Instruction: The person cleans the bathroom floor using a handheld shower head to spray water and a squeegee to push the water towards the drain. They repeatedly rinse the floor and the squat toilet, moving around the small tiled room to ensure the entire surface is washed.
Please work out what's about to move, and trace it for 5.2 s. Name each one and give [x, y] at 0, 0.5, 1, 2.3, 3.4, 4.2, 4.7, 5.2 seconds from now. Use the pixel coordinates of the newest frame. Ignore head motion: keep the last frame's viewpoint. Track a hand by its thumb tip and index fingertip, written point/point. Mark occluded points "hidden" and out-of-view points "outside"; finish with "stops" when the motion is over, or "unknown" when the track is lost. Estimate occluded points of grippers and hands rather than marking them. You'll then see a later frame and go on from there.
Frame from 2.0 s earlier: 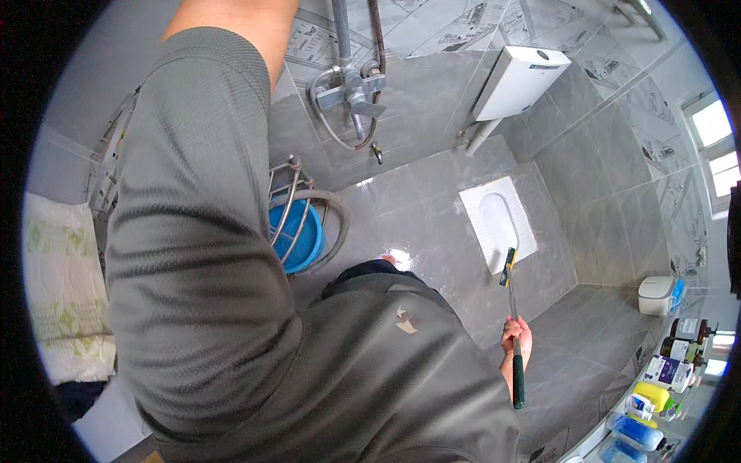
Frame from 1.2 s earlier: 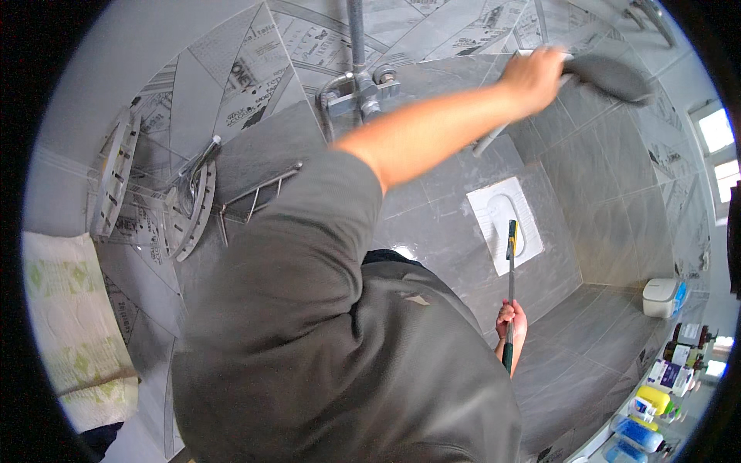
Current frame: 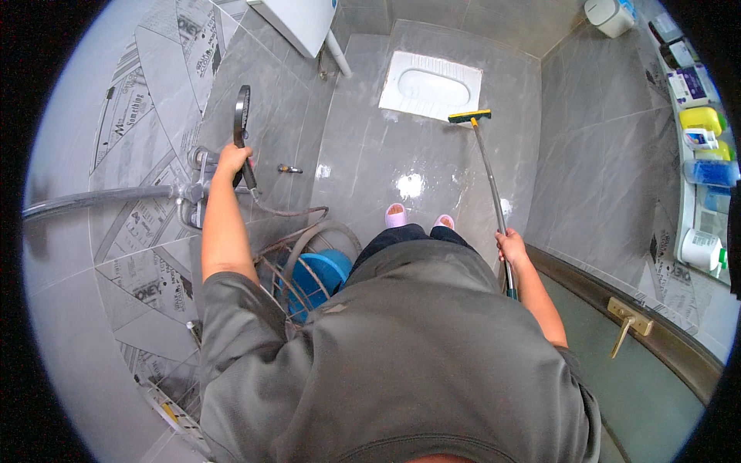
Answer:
dark grey handheld shower head: [242, 122] [242, 120] [248, 122] [244, 112] [435, 193] [425, 245] [425, 280] [444, 297]
long-handled yellow and green squeegee brush: [493, 191] [487, 203] [483, 207] [476, 202] [520, 257] [512, 264] [515, 271] [519, 277]
left hand: [249, 150]/[247, 154] [249, 153]/[249, 159] [252, 156]/[251, 166] [254, 144]/[245, 152] [412, 210]/[412, 198] [397, 247]/[400, 242] [399, 276]/[404, 271] [427, 290]/[429, 285]
right hand: [497, 232]/[498, 236] [488, 242]/[491, 243] [486, 247]/[490, 249] [487, 247]/[488, 247] [521, 284]/[520, 290] [514, 284]/[515, 289] [513, 279]/[515, 283] [517, 284]/[518, 288]

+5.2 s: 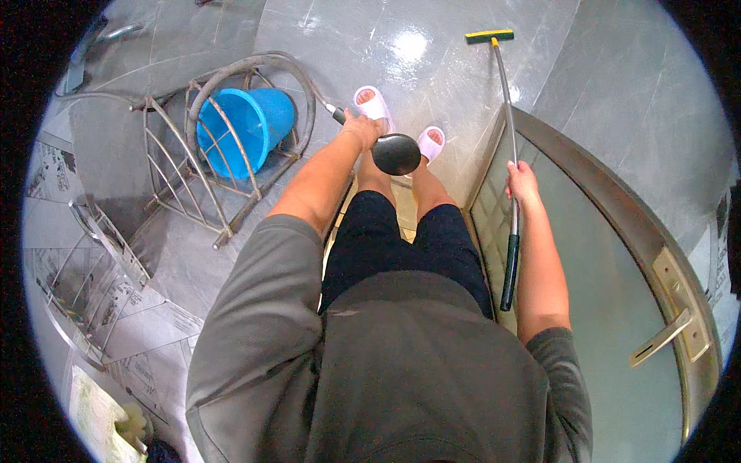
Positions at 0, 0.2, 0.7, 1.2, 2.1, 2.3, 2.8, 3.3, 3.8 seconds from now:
dark grey handheld shower head: [394, 153] [405, 167] [428, 185] [413, 157] [367, 159] [367, 151] [349, 135] [373, 89] [374, 17]
long-handled yellow and green squeegee brush: [514, 153] [517, 157] [514, 179] [489, 213] [440, 183] [432, 178] [401, 114] [483, 160] [438, 69]
left hand: [368, 139]/[375, 133] [380, 150]/[392, 144] [405, 164]/[413, 161] [382, 141]/[392, 136] [356, 138]/[354, 131] [356, 131]/[355, 124] [328, 114]/[328, 109] [332, 85]/[338, 77] [331, 46]/[331, 25]
right hand: [509, 162]/[509, 170] [511, 164]/[511, 172] [508, 197]/[511, 196] [485, 259]/[497, 244] [469, 243]/[473, 227] [463, 236]/[466, 222] [406, 128]/[407, 114] [504, 226]/[507, 204] [462, 95]/[450, 73]

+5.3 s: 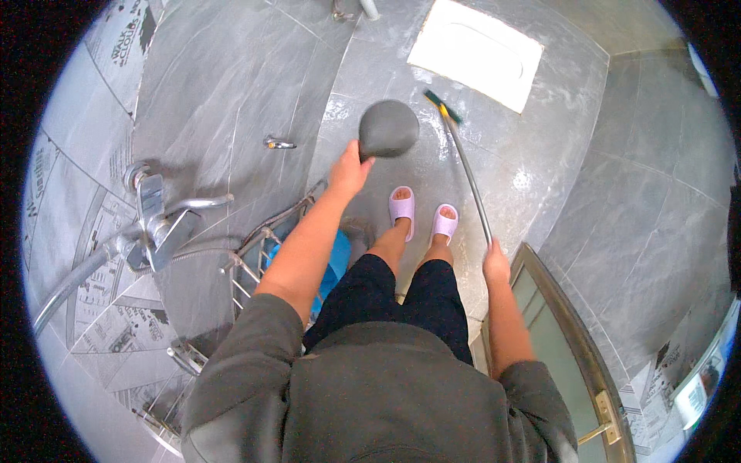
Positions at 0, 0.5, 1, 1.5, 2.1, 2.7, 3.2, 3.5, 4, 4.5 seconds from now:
dark grey handheld shower head: [386, 131] [340, 77] [347, 63] [377, 50] [379, 52] [426, 37] [422, 34] [433, 34] [437, 31] [432, 16]
long-handled yellow and green squeegee brush: [477, 197] [488, 236] [486, 153] [479, 127] [482, 125] [560, 178] [537, 160] [520, 217] [542, 135] [518, 99]
left hand: [369, 160]/[357, 149] [346, 108]/[330, 103] [353, 93]/[336, 88] [375, 81]/[359, 74] [375, 78]/[359, 74] [421, 61]/[404, 53] [417, 58]/[402, 48] [430, 59]/[416, 50] [431, 54]/[418, 44] [426, 34]/[414, 28]
right hand: [490, 245]/[494, 239] [494, 287]/[497, 295] [492, 185]/[499, 191] [490, 160]/[495, 164] [492, 145]/[500, 153] [571, 212]/[577, 222] [542, 187]/[532, 201] [522, 266]/[516, 277] [546, 158]/[548, 169] [519, 112]/[517, 128]

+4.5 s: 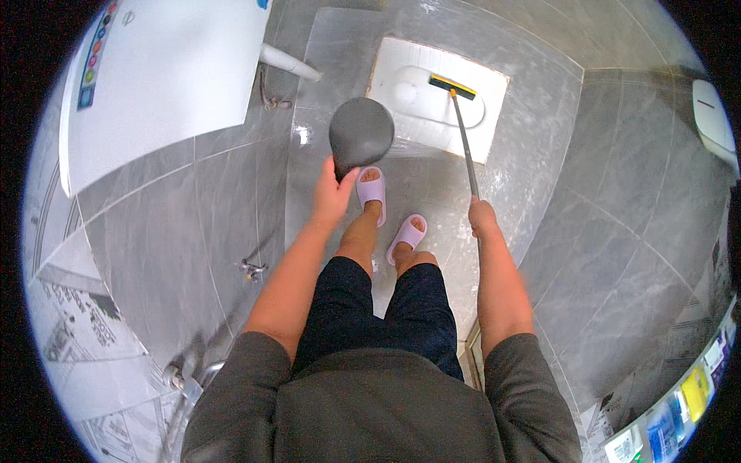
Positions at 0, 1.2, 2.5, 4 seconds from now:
dark grey handheld shower head: [360, 135] [391, 104] [353, 106] [276, 155]
long-handled yellow and green squeegee brush: [472, 179] [468, 187] [454, 173] [492, 224]
left hand: [356, 170]/[342, 156] [386, 137]/[368, 125] [352, 138]/[338, 130] [285, 192]/[267, 189]
right hand: [473, 198]/[472, 212] [477, 212]/[479, 218] [460, 184]/[461, 204] [509, 270]/[504, 291]

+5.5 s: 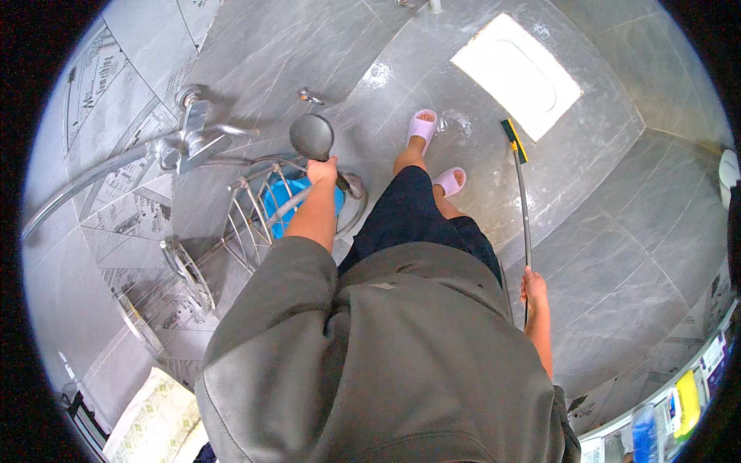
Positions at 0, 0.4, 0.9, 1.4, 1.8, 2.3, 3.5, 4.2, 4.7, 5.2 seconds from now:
dark grey handheld shower head: [313, 139] [307, 143] [399, 164] [428, 215] [469, 223] [468, 228] [497, 233] [485, 235] [484, 242] [475, 247]
long-handled yellow and green squeegee brush: [526, 220] [511, 242] [462, 302] [417, 319] [402, 328] [400, 317] [386, 311] [419, 293] [369, 313] [407, 295]
left hand: [335, 157]/[317, 159] [328, 163]/[313, 162] [386, 188]/[382, 173] [405, 210]/[417, 202] [447, 216]/[461, 209] [453, 216]/[467, 210] [479, 224]/[493, 215] [468, 224]/[481, 217] [471, 227]/[483, 220] [462, 232]/[476, 227]
right hand: [528, 266]/[525, 280] [508, 286]/[502, 298] [447, 327]/[440, 333] [399, 337]/[388, 340] [382, 339]/[375, 342] [379, 323]/[377, 328] [381, 305]/[372, 308] [416, 292]/[414, 290] [356, 306]/[356, 306] [392, 299]/[390, 298]

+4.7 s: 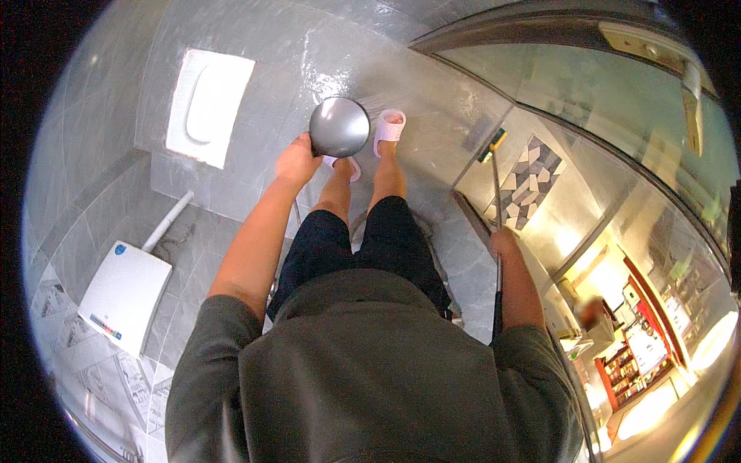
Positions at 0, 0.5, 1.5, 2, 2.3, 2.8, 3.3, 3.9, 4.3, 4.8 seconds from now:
dark grey handheld shower head: [338, 128] [354, 133] [327, 140] [288, 136] [285, 151] [293, 151] [265, 177] [281, 196] [330, 180] [407, 178]
long-handled yellow and green squeegee brush: [499, 222] [458, 191] [481, 178] [380, 143] [448, 182] [488, 215] [409, 166] [382, 85] [449, 82] [454, 89]
left hand: [319, 157]/[307, 144] [334, 159]/[325, 143] [314, 168]/[303, 154] [288, 168]/[275, 159] [281, 178]/[270, 169] [282, 178]/[272, 166] [261, 205]/[249, 198] [274, 225]/[268, 217] [323, 212]/[322, 209] [392, 199]/[393, 198]
right hand: [486, 239]/[489, 238] [459, 213]/[462, 213] [473, 166]/[478, 169] [382, 156]/[389, 157] [447, 196]/[449, 205] [488, 240]/[493, 245] [415, 192]/[426, 195] [418, 110]/[428, 105] [483, 94]/[494, 95] [488, 95]/[499, 97]

